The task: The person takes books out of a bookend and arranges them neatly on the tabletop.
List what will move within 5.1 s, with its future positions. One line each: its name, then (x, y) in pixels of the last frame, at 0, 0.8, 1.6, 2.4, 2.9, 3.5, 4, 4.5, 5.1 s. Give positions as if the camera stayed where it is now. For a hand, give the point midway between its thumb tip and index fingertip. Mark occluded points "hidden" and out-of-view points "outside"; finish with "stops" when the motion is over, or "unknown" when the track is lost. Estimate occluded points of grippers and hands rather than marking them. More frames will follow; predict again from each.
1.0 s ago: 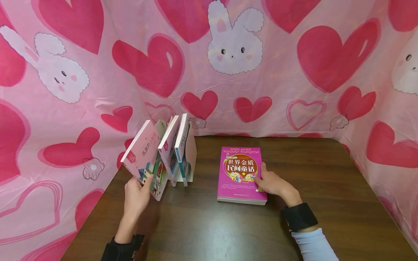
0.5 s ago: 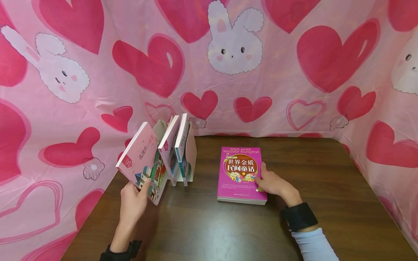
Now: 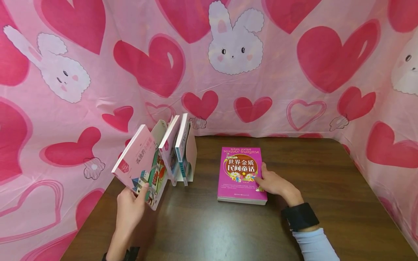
pink book with crab and houses cover: (142, 166) (139, 172) (138, 176) (142, 177) (153, 175) (166, 174) (172, 172) (179, 170) (186, 169)
left hand: (142, 181) (139, 190) (137, 199) (142, 199) (152, 196) (162, 192) (167, 188) (173, 184) (179, 182)
right hand: (259, 172) (259, 170) (259, 168) (259, 162) (256, 160) (251, 161) (243, 162) (234, 163) (217, 163)

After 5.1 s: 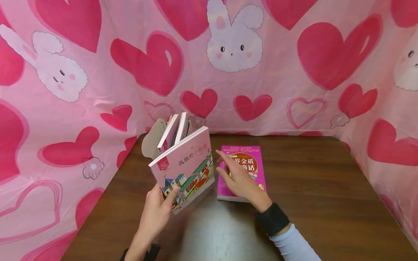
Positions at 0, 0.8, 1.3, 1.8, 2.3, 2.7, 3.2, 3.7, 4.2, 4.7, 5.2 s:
pink book with crab and houses cover: (185, 169) (193, 166) (198, 164) (203, 161) (206, 161) (210, 161) (214, 161) (220, 160) (226, 160) (231, 160) (236, 161)
left hand: (178, 182) (183, 176) (185, 175) (185, 173) (184, 166) (188, 164) (191, 161) (197, 158) (204, 158) (210, 158) (215, 158)
right hand: (216, 162) (217, 162) (221, 160) (225, 159) (227, 160) (231, 162) (234, 162) (239, 160) (244, 159) (246, 161) (252, 162)

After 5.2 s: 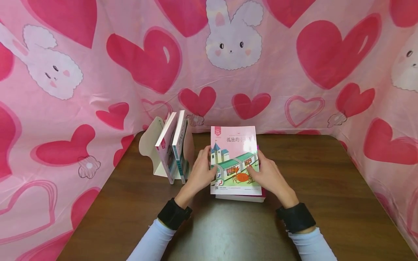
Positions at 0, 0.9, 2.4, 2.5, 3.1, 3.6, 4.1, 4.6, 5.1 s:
pink book with crab and houses cover: (235, 159) (240, 164) stops
left hand: (214, 156) (223, 160) (224, 166) (225, 166) (225, 167) (225, 167) (225, 167) (225, 167) (221, 167)
right hand: (250, 161) (255, 163) stops

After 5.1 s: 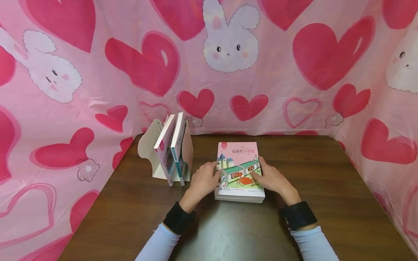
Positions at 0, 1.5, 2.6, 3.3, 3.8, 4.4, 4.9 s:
left hand: (220, 168) (158, 164) (168, 160) (167, 160) (166, 161) (165, 162) (164, 164)

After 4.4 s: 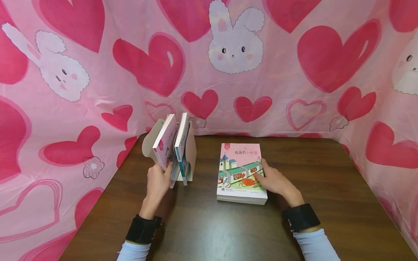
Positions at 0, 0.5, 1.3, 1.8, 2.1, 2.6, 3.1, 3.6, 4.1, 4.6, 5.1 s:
lilac-pink book with storybook characters cover: (165, 149) (164, 151) (162, 154) (160, 156) (160, 158) (159, 161) (159, 165) (160, 170) (160, 175) (161, 181) (164, 183)
left hand: (169, 162) (168, 164) (165, 168) (163, 171) (162, 173) (160, 178) (158, 183) (158, 189) (158, 195) (159, 202) (161, 204)

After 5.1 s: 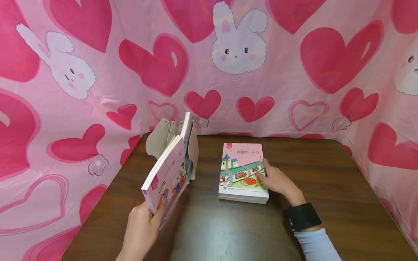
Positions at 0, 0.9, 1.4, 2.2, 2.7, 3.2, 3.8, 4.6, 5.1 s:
lilac-pink book with storybook characters cover: (167, 180) (179, 173) (189, 169) (193, 167) (197, 167) (202, 164) (206, 163) (216, 159) (220, 158)
left hand: (164, 201) (172, 190) (177, 182) (184, 177) (188, 175) (190, 171) (191, 169) (193, 161) (198, 158)
right hand: (261, 168) (263, 164) (250, 163) (227, 160) (221, 164) (222, 164) (228, 163) (237, 163) (240, 163)

